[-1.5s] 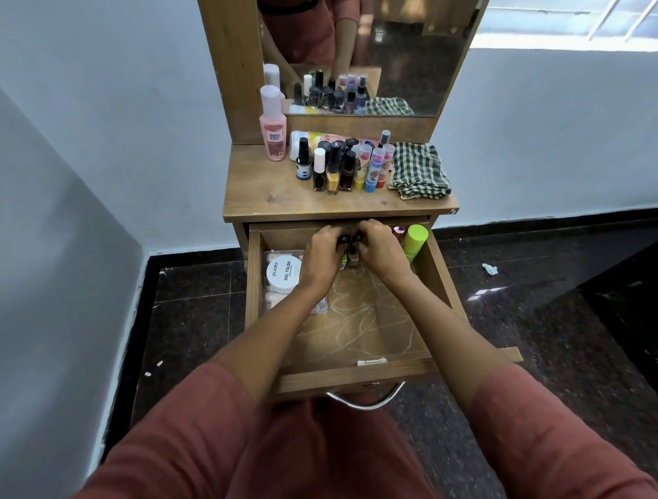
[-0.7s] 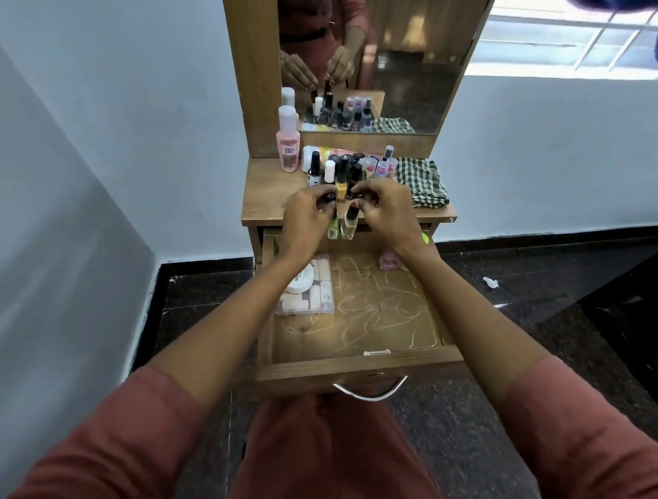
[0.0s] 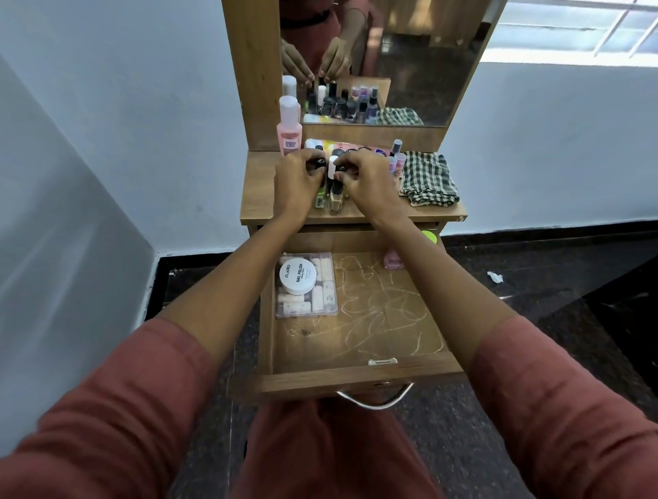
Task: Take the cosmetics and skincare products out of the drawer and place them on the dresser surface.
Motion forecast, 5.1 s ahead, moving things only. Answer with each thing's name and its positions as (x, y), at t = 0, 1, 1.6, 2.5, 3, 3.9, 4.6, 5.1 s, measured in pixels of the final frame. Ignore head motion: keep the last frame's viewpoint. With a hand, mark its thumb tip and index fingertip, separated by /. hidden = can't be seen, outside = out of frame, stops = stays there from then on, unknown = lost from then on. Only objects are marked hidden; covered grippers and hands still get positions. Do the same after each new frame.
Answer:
pink perfume bottle: (393, 259) (393, 259) (401, 252) (387, 255) (372, 199) (372, 182) (370, 184) (367, 186)
lime green deodorant bottle: (428, 239) (428, 239) (424, 249) (414, 256) (405, 206) (396, 185) stops
left hand: (320, 167)/(323, 151) (353, 224)/(361, 214) (388, 255)/(397, 236) (380, 258)/(387, 238) (365, 200)/(370, 182) (360, 176)/(382, 171) (357, 178)/(364, 146) (328, 253)/(331, 234)
right hand: (339, 173)/(338, 160) (430, 235)/(425, 225) (423, 254)/(425, 229) (407, 261)/(415, 234) (398, 213)/(411, 179) (388, 189)/(405, 158) (407, 202)/(420, 165) (381, 250)/(377, 240)

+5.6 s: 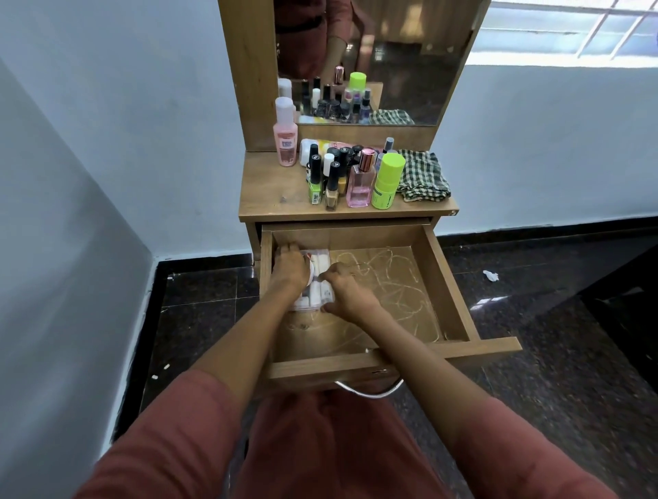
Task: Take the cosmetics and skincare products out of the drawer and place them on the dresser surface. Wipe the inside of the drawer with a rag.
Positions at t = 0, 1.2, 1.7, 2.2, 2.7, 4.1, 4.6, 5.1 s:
clear plastic box: (313, 281) (329, 303) (335, 300) (302, 261) (269, 212) (272, 191) stops
round white jar: (307, 270) (322, 293) (328, 289) (291, 249) (255, 200) (260, 176) stops
left hand: (301, 254)/(291, 247) (332, 295)/(302, 273) (334, 291)/(306, 269) (291, 242)/(269, 230) (254, 195)/(239, 189) (260, 224)/(240, 208) (340, 240)/(342, 224) (403, 222)/(396, 204)
right hand: (323, 308)/(319, 276) (338, 328)/(360, 297) (344, 328)/(364, 300) (310, 308)/(324, 255) (287, 238)/(292, 212) (332, 238)/(323, 234) (400, 238)/(395, 232) (433, 183)/(447, 184)

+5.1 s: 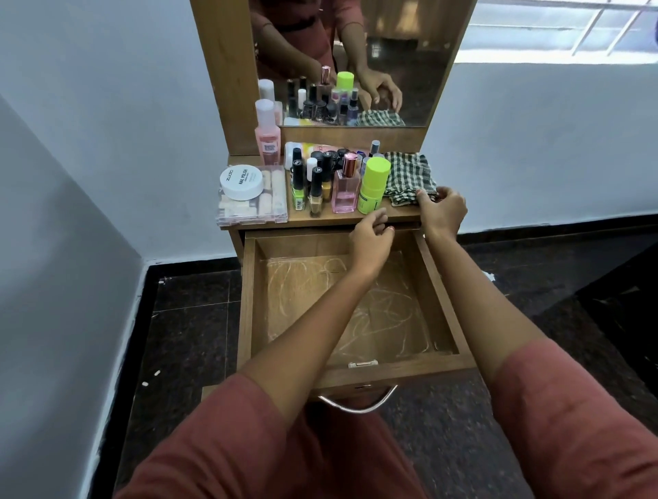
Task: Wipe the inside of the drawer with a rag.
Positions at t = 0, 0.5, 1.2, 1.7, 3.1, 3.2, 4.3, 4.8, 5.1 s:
green and white checkered rag: (409, 178) (408, 181) (406, 274) (353, 302) (377, 282) (378, 279) (316, 276) (379, 272) (360, 276)
left hand: (389, 228)/(383, 209) (403, 226)/(391, 206) (406, 255)/(402, 259) (345, 291)/(340, 281) (252, 280)/(242, 252) stops
right hand: (421, 187)/(436, 187) (422, 193)/(426, 201) (419, 274)/(421, 274) (360, 298)/(367, 280) (369, 283)/(380, 260) (373, 279)/(380, 257) (309, 279)/(307, 258) (372, 270)/(380, 254) (346, 289)/(339, 258)

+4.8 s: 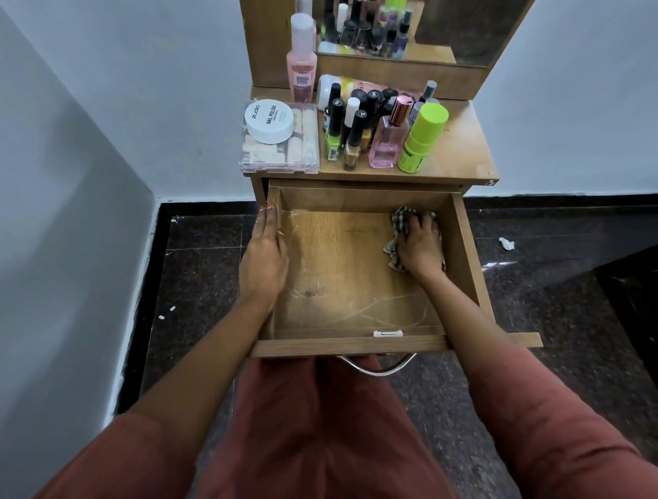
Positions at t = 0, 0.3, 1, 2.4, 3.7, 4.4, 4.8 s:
green and white checkered rag: (409, 237) (389, 239) (304, 238) (355, 242) (302, 239) (308, 249) (310, 298)
left hand: (279, 230)/(271, 202) (277, 235)/(270, 205) (271, 239)/(269, 211) (270, 244)/(268, 211) (272, 236)/(261, 206) stops
right hand: (402, 233)/(411, 216) (372, 251)/(367, 217) (305, 233)/(297, 210) (366, 222)/(365, 212) (307, 229)/(295, 205) (304, 232)/(289, 215) (322, 298)/(291, 300)

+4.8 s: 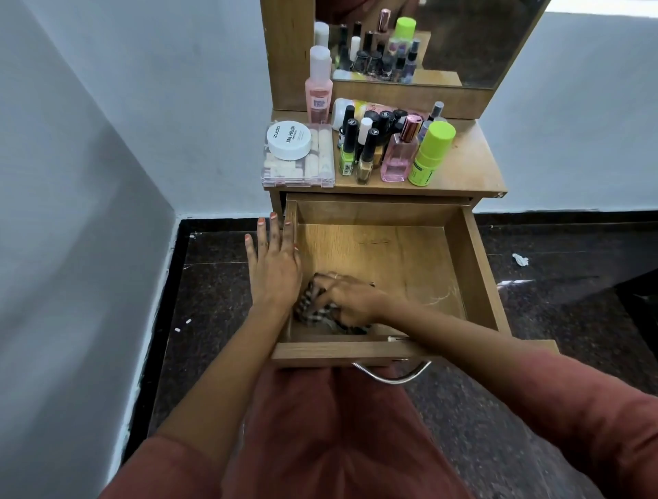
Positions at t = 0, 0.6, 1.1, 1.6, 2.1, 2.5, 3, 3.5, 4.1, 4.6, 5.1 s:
green and white checkered rag: (325, 307) (331, 284) (329, 313) (365, 310) (325, 314) (420, 302) (345, 318) (370, 280) (353, 278) (313, 257) (363, 258)
right hand: (336, 306)/(307, 309) (321, 281)/(306, 264) (331, 320)/(304, 326) (372, 315)/(350, 332) (333, 317)/(308, 331) (420, 296)/(394, 296) (356, 313)/(329, 317) (362, 274)/(348, 258) (341, 268)/(330, 255) (319, 230)/(313, 227) (379, 232)/(377, 230)

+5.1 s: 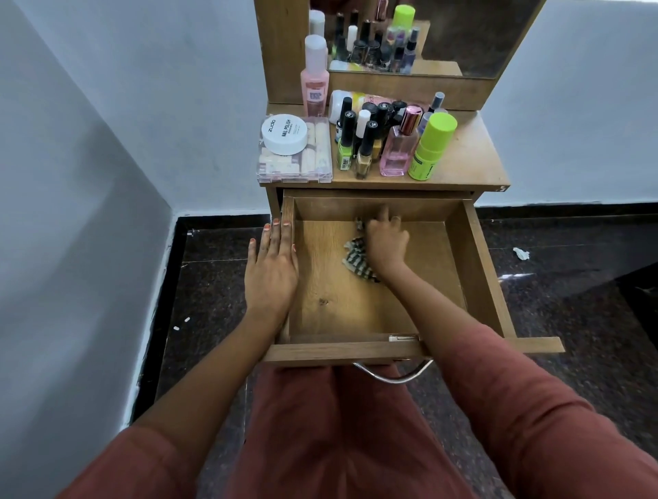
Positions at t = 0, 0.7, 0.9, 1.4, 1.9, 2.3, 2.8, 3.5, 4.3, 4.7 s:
green and white checkered rag: (363, 255) (353, 248) (354, 246) (420, 244) (420, 245) (416, 252) (422, 248) (439, 298) (442, 303) (435, 304)
right hand: (379, 228)/(377, 226) (334, 229)/(328, 224) (365, 229)/(359, 228) (432, 227)/(426, 217) (428, 232)/(424, 219) (421, 247)/(411, 231) (436, 238)/(429, 216) (444, 278)/(432, 257) (448, 291)/(433, 264) (439, 310)/(421, 277)

